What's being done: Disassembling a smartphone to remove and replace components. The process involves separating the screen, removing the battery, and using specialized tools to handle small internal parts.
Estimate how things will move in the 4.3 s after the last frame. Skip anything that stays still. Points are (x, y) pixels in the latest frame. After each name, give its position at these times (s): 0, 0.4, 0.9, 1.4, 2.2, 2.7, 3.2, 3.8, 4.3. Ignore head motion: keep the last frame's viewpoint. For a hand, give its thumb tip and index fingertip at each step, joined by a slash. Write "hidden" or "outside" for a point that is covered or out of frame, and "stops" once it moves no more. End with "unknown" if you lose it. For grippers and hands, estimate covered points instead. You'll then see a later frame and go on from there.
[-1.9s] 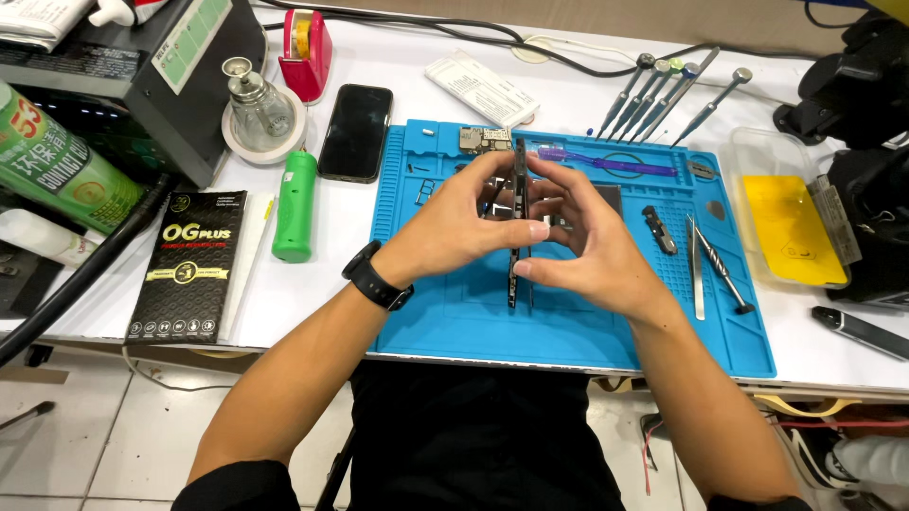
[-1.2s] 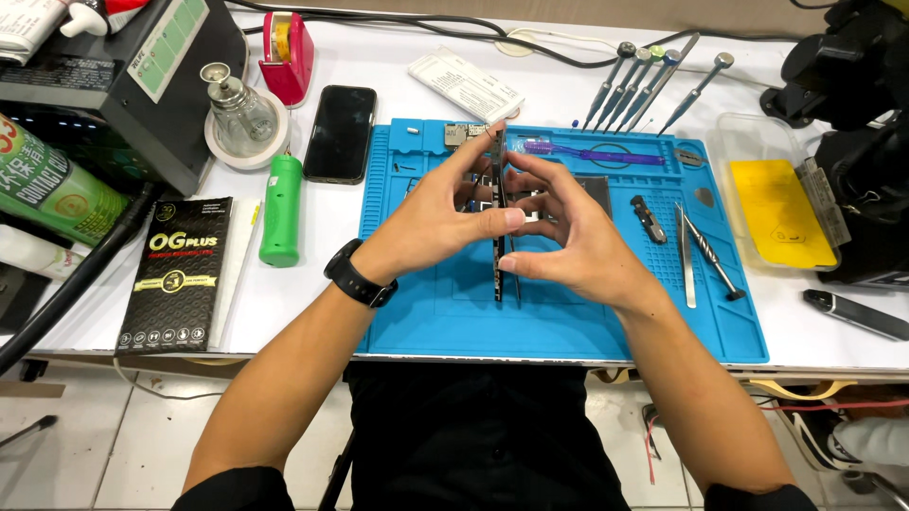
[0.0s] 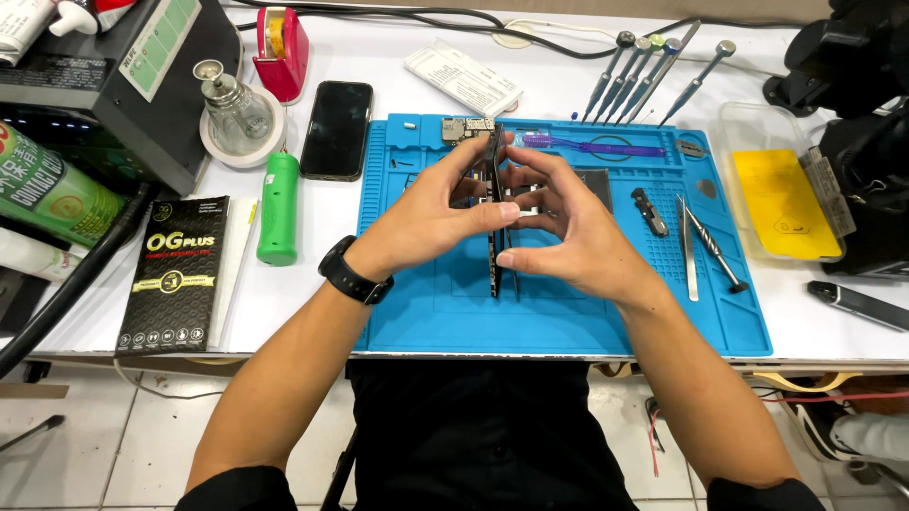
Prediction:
phone midframe (grey and black chassis): (494, 213) (493, 212) (492, 211) (493, 212) (492, 209) (484, 198) (477, 193) (445, 168) (443, 166)
phone screen panel with flex cable: (511, 216) (511, 215) (512, 214) (514, 213) (526, 207) (555, 179) (576, 160) (593, 148) (583, 140)
left hand: (519, 213)/(518, 139) (517, 209)/(516, 140) (520, 217)/(520, 147) (520, 215)/(521, 143) (517, 216)/(516, 143) (505, 200)/(498, 132) (493, 179)/(491, 124) (412, 107)/(491, 118) (410, 105)/(496, 114)
right hand: (494, 268)/(510, 149) (497, 268)/(511, 150) (497, 267)/(509, 149) (502, 267)/(512, 151) (512, 256)/(526, 145) (530, 224)/(564, 124) (553, 199)/(601, 114) (603, 164)/(595, 113) (630, 135)/(586, 106)

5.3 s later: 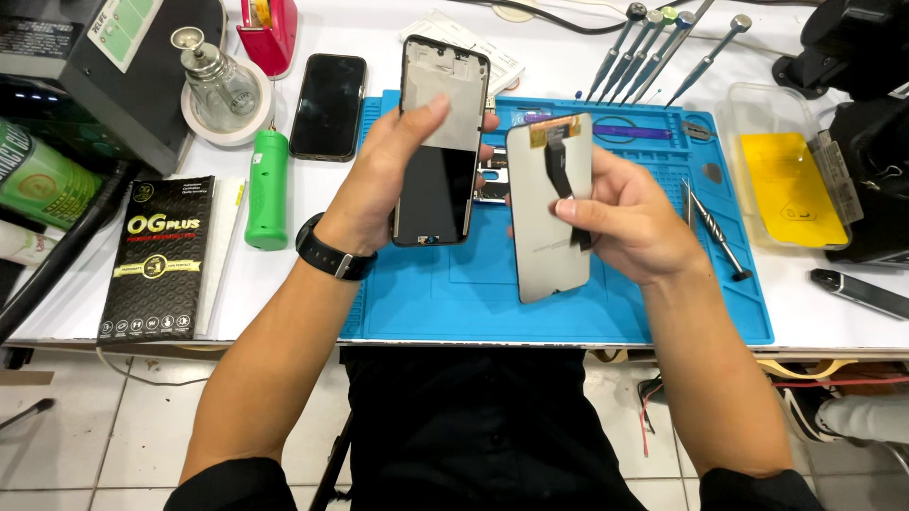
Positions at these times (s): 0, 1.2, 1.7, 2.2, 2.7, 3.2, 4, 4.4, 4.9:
phone midframe (grey and black chassis): (439, 143) (451, 159) (390, 123) (375, 114) (375, 113) (383, 116) (459, 168) (488, 179) (476, 146)
phone screen panel with flex cable: (550, 207) (570, 232) (606, 189) (536, 62) (498, 59) (498, 79) (491, 81) stops
left hand: (445, 102)/(484, 98) (415, 86)/(507, 112) (330, 62)/(430, 64) (314, 59)/(407, 53) (316, 59)/(409, 53) (326, 59)/(417, 61) (459, 134)/(472, 84) (513, 218)/(488, 89) (407, 91)/(394, 39)
right hand: (560, 209)/(536, 154) (583, 230)/(552, 187) (627, 153)/(618, 153) (555, 33)/outside (512, 32)/(473, 9) (505, 69)/(493, 40) (593, 90)/(519, 142) (544, 138)/(515, 158) (552, 143)/(526, 122)

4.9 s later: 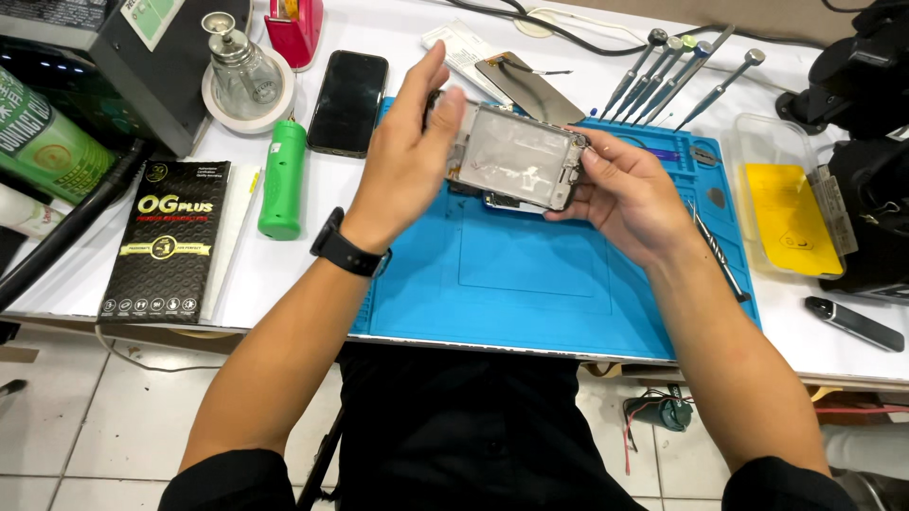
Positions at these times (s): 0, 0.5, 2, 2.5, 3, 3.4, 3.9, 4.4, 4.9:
phone midframe (grey and black chassis): (508, 153) (503, 145) (505, 154) (503, 160) (510, 153) (517, 151) (506, 155) (502, 170) (499, 185)
left hand: (456, 94)/(440, 43) (430, 77)/(476, 86) unknown
right hand: (581, 156)/(555, 135) (582, 157)/(555, 120) (587, 165)/(561, 146) (580, 162)/(556, 150) (589, 155)/(577, 149) (595, 157)/(580, 147) (587, 157)/(570, 140) (580, 164)/(559, 149) (573, 169)/(550, 158)

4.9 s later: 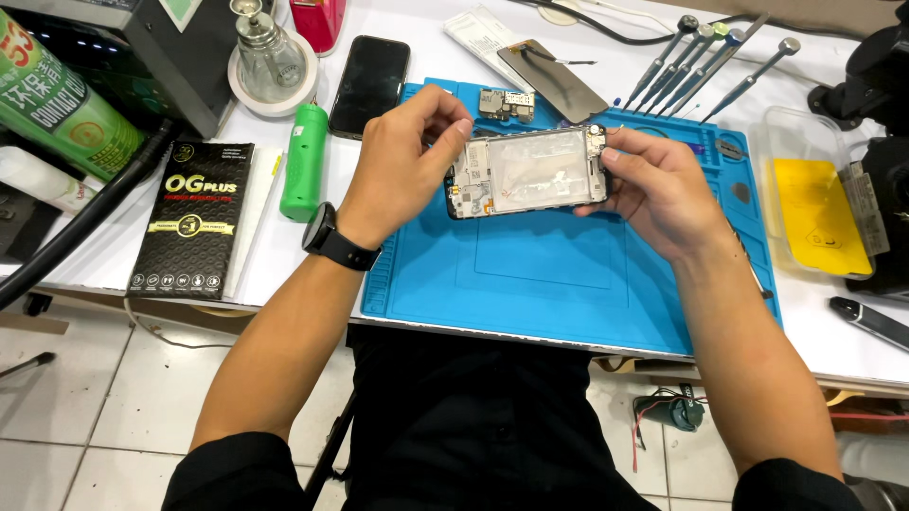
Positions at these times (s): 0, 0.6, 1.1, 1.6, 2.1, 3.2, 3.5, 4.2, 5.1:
phone midframe (grey and black chassis): (527, 170) (526, 172) (532, 180) (475, 147) (463, 140) (478, 143) (493, 166) (521, 214) (533, 227)
small black circuit board: hidden hidden hidden hidden hidden (598, 180) (616, 166) (589, 150) (559, 165)
left hand: (464, 124)/(465, 133) (456, 109)/(470, 126) (545, 229)/(536, 134) (443, 85)/(539, 137) (429, 76)/(535, 129) (468, 121)/(471, 98) (472, 130)/(484, 119) (515, 172)/(524, 160) (533, 194)/(551, 162)
right hand: (602, 156)/(578, 145) (603, 157)/(578, 143) (596, 160)/(576, 149) (617, 146)/(595, 138) (616, 147)/(599, 137) (615, 191)/(619, 189) (624, 174)/(632, 171) (590, 162)/(607, 147) (564, 172)/(574, 161)

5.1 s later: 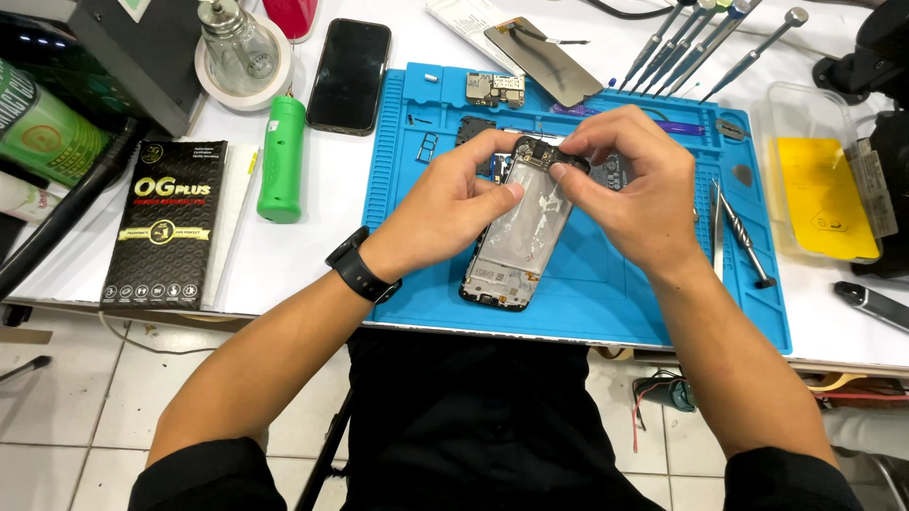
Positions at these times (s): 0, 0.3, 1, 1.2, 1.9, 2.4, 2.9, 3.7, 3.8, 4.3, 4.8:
phone midframe (grey and black chassis): (524, 223) (524, 224) (530, 265) (524, 293) (530, 337) (530, 340) (528, 345) (529, 346) (530, 342) (535, 345) (538, 347)
small black circuit board: (550, 155) (551, 155) (550, 202) (545, 228) (542, 279) (541, 283) (537, 286) (532, 280) (533, 280) (540, 291) (545, 292)
left hand: (522, 188)/(541, 152) (524, 188)/(540, 153) (529, 218)/(532, 210) (526, 248)/(538, 217) (529, 299)/(544, 259) (533, 305)/(546, 263) (527, 304)/(540, 280) (521, 296)/(532, 283) (521, 297)/(531, 283) (529, 304)/(538, 289) (532, 304)/(545, 290)
right hand: (555, 162)/(566, 151) (554, 164)/(564, 152) (548, 203)/(565, 192) (543, 237)/(560, 224) (550, 291)/(569, 282) (556, 292)/(578, 289) (551, 299)/(570, 295) (554, 294)/(556, 280) (554, 298)/(565, 279) (561, 310)/(574, 282) (566, 303)/(579, 291)

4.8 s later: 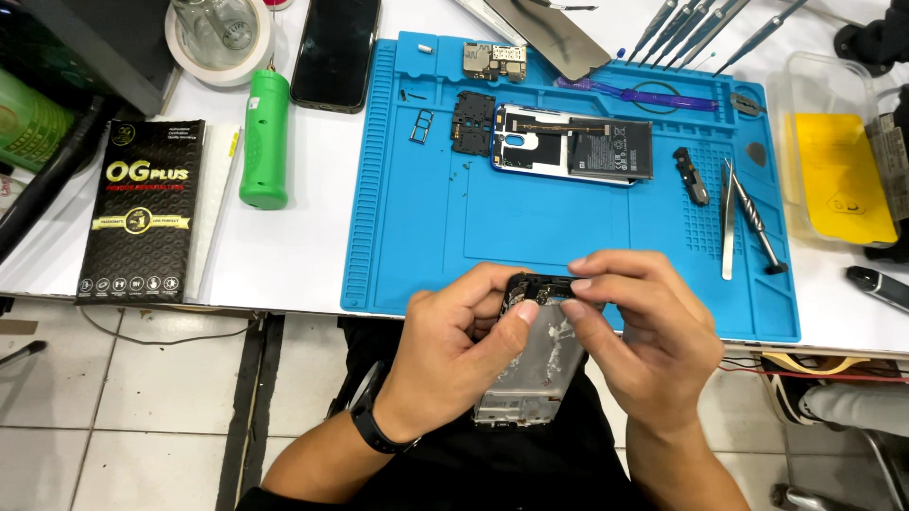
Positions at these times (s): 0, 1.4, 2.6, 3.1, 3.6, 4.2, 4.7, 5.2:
small black circuit board: (545, 291) (553, 299) (552, 302) (563, 304) (569, 306) (570, 299) stops
left hand: (532, 307)/(545, 289) (544, 319)/(551, 299) (539, 317)/(543, 310) (546, 331)/(547, 296) (524, 295)/(537, 293) (548, 316)/(544, 279) (552, 314)/(559, 278) (550, 308)/(552, 297)
right hand: (568, 302)/(582, 289) (551, 298)/(555, 282) (554, 314)/(555, 282) (563, 301)/(566, 288) (566, 303)/(569, 290) (570, 297)/(575, 286) (569, 299)/(576, 285) (571, 299)/(582, 287)

